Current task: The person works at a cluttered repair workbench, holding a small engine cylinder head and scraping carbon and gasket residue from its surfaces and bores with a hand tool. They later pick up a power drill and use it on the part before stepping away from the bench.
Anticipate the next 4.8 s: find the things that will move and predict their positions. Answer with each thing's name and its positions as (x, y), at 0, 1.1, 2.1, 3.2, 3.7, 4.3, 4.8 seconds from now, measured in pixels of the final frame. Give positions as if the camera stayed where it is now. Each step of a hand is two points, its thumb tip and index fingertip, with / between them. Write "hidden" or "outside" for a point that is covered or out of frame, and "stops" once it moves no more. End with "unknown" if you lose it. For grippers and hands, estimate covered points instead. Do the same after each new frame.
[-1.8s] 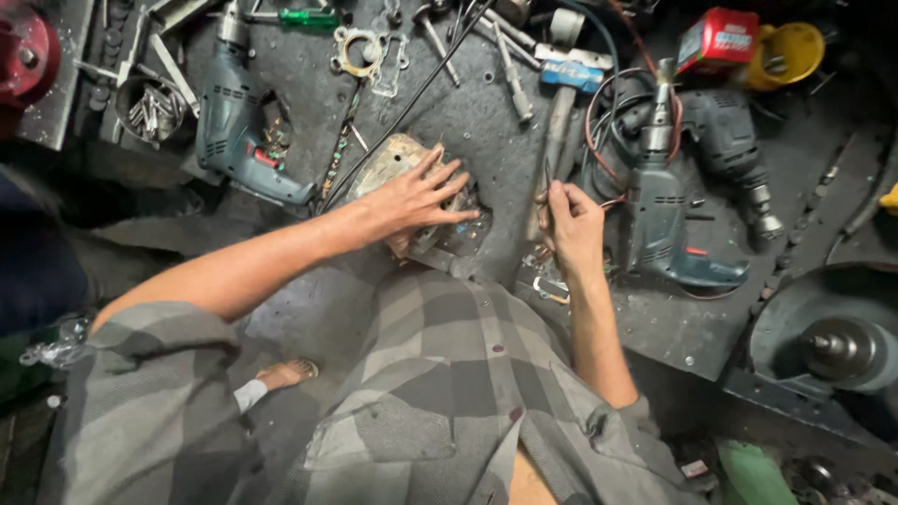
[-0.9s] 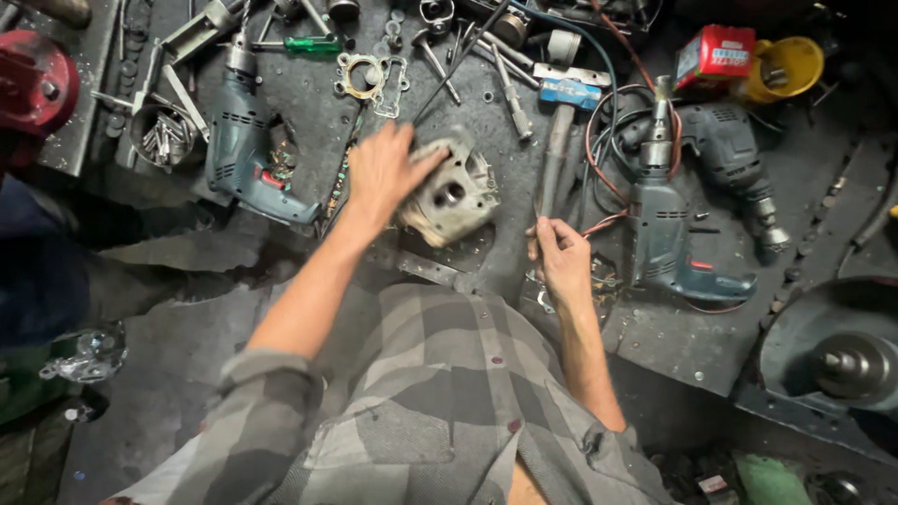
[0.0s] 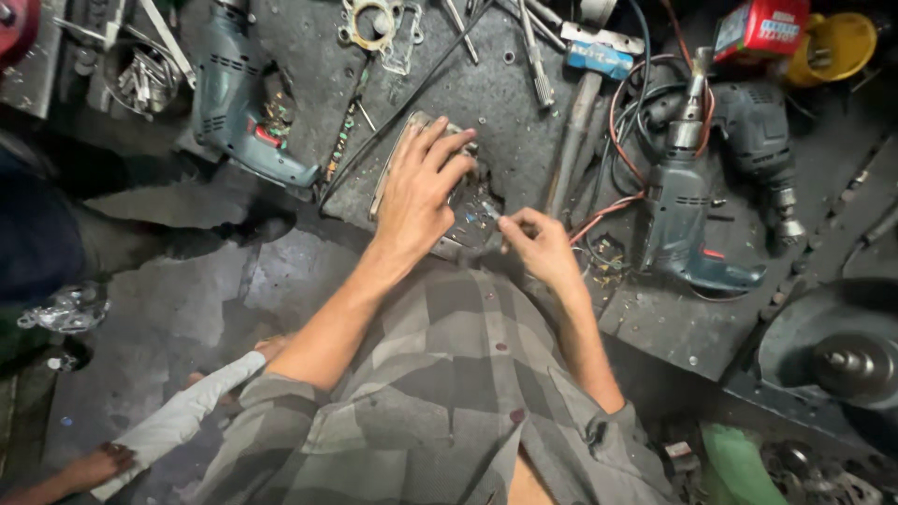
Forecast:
yellow-handled scraper: (508, 226) (478, 211) (477, 215) (471, 216) (470, 205) (469, 204) (466, 225)
left hand: (435, 189)/(463, 168) (436, 187)/(449, 178) (428, 186)/(452, 161) (423, 196)/(456, 169) (419, 194)/(451, 173) (420, 193)/(447, 175) (415, 192)/(440, 171)
right hand: (501, 223)/(502, 232) (468, 205)/(484, 207) (465, 212)/(480, 214) (465, 212)/(479, 214) (462, 207)/(483, 211) (464, 206)/(484, 209) (464, 229)/(484, 231)

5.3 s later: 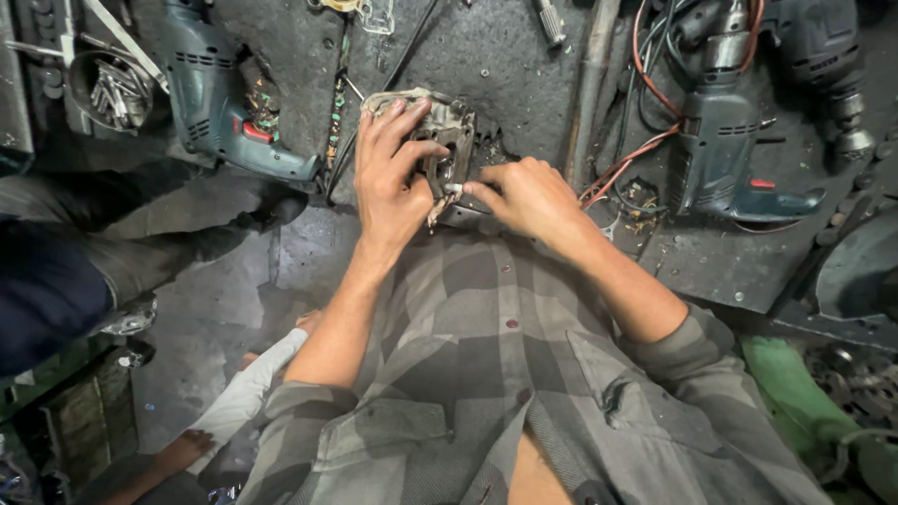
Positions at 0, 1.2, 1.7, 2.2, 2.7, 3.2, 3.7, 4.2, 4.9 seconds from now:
small metal engine cylinder head: (421, 154) (423, 154) (425, 151) (429, 148) (437, 151) (432, 150) (425, 152) (422, 152) (439, 139)
yellow-handled scraper: (471, 191) (468, 202) (482, 187) (483, 184) (491, 180) (493, 178) (483, 180) (484, 163) (545, 154)
left hand: (416, 172)/(437, 151) (422, 172)/(448, 155) (430, 175)/(461, 155) (439, 177)/(468, 162) (457, 178)/(481, 161) (438, 176)/(470, 156) (424, 172)/(452, 149) (422, 168)/(451, 148) (422, 176)/(395, 141)
right hand: (469, 190)/(483, 188) (464, 203)/(487, 201) (476, 188)/(490, 183) (480, 187)/(495, 184) (485, 191)/(493, 186) (487, 181)/(510, 181) (477, 179)/(502, 183) (479, 173)/(491, 159) (539, 155)/(548, 151)

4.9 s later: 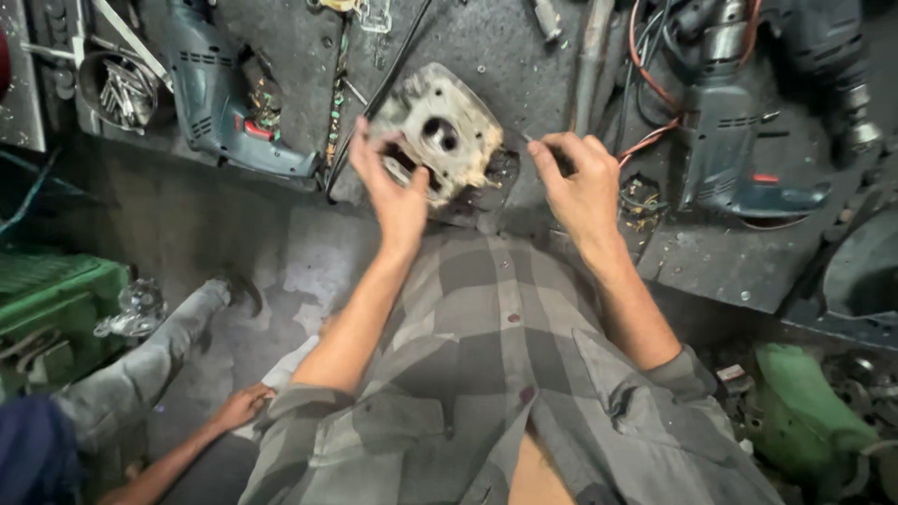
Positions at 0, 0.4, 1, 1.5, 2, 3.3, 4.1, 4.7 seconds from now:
small metal engine cylinder head: (436, 136) (470, 156) (438, 167) (437, 167) (438, 166) (452, 174) stops
yellow-handled scraper: (540, 149) (528, 178) (467, 175) (473, 173) (466, 170) (480, 175) (477, 180) (470, 181)
left hand: (419, 173)/(392, 137) (443, 216)/(439, 143) (451, 197)/(401, 136) (467, 172)/(416, 105) (463, 167)/(414, 107) (471, 164)/(413, 115) (473, 169)/(425, 126) (472, 170)/(422, 130)
right hand: (534, 149)/(543, 145) (516, 181)/(526, 161) (460, 181)/(471, 170) (470, 180)/(478, 171) (464, 178)/(475, 175) (471, 180)/(479, 171) (468, 186)/(475, 175) (466, 185)/(477, 178)

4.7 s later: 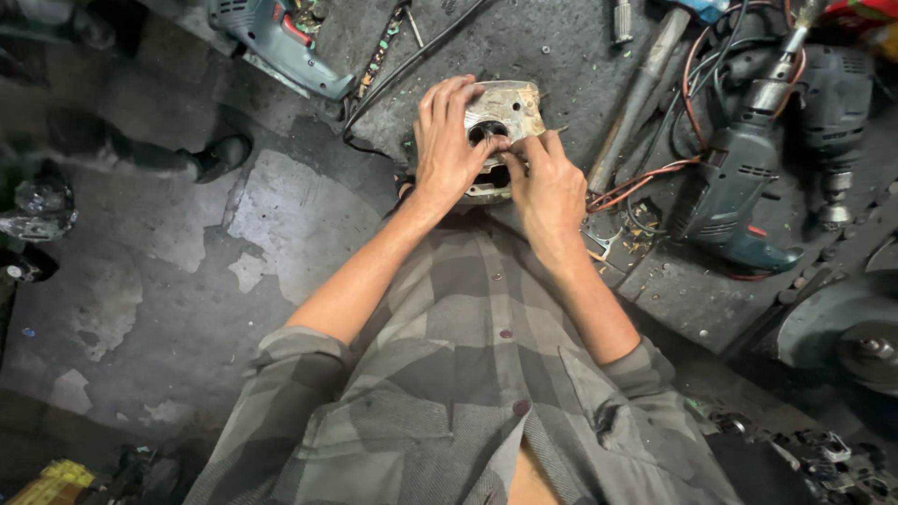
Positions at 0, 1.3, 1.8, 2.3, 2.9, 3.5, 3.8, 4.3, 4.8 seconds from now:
left hand: (510, 144)/(476, 86) (500, 138)/(474, 76) (510, 139)/(471, 73) (457, 115)/(459, 83) (455, 111)/(467, 101) (453, 112)/(459, 94) stops
right hand: (507, 155)/(519, 151) (498, 153)/(512, 149) (508, 153)/(516, 148) (507, 162)/(518, 150) (507, 160)/(525, 154) (520, 151)/(537, 142) (516, 144)/(533, 136) (508, 156)/(528, 148) (516, 141)/(537, 140)

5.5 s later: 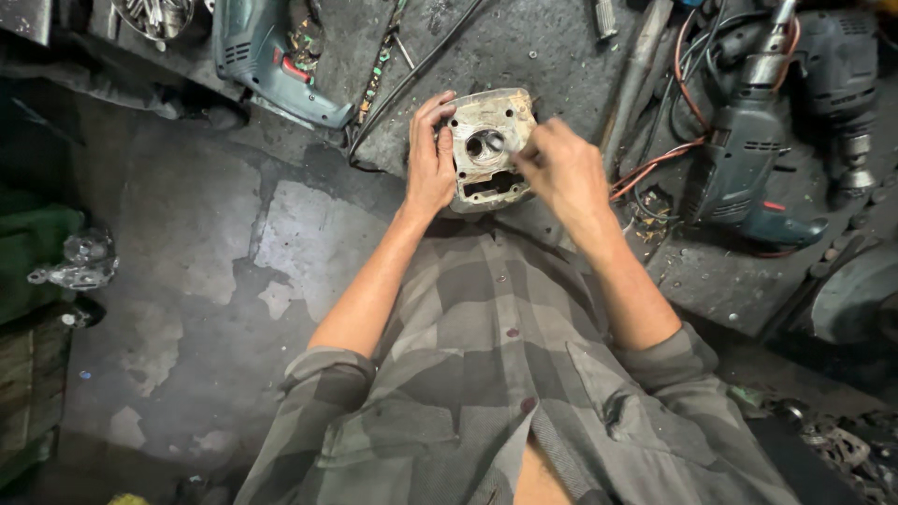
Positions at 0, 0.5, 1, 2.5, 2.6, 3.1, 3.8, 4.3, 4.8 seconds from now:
yellow-handled scraper: (518, 157) (516, 159) (509, 163) (518, 183) (519, 185) (516, 188) (576, 186) (642, 151) (565, 121)
left hand: (448, 125)/(451, 109) (448, 126)/(454, 111) (448, 126)/(454, 111) (448, 127)/(455, 113) (448, 127)/(455, 113) (448, 127)/(454, 113) (421, 110)/(436, 99) (444, 116)/(450, 102) (445, 116)/(444, 99)
right hand: (512, 160)/(531, 155) (511, 157)/(530, 155) (503, 161)/(522, 161) (508, 166)/(513, 166) (508, 165)/(511, 165) (505, 162)/(507, 162) (572, 162)/(559, 148) (593, 146)/(588, 137) (526, 116)/(527, 124)

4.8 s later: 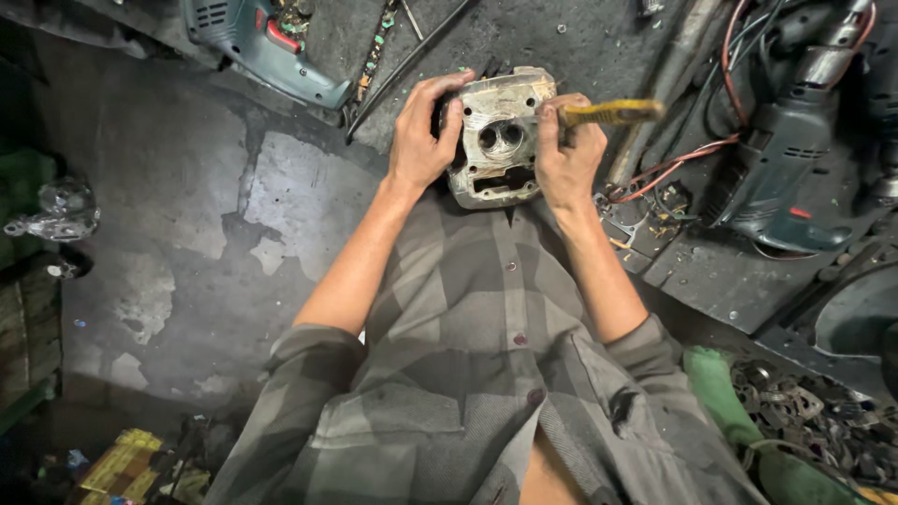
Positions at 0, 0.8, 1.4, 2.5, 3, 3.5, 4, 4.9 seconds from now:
yellow-handled scraper: (592, 115) (574, 108) (578, 126) (568, 168) (559, 160) (564, 160) (561, 142) (563, 152)
right hand: (549, 106)/(548, 114) (535, 106)/(540, 111) (544, 115)/(543, 123) (530, 128)/(535, 134) (523, 131)/(531, 133) (528, 129)/(536, 133) (519, 128)/(525, 129) (523, 126)/(533, 130)

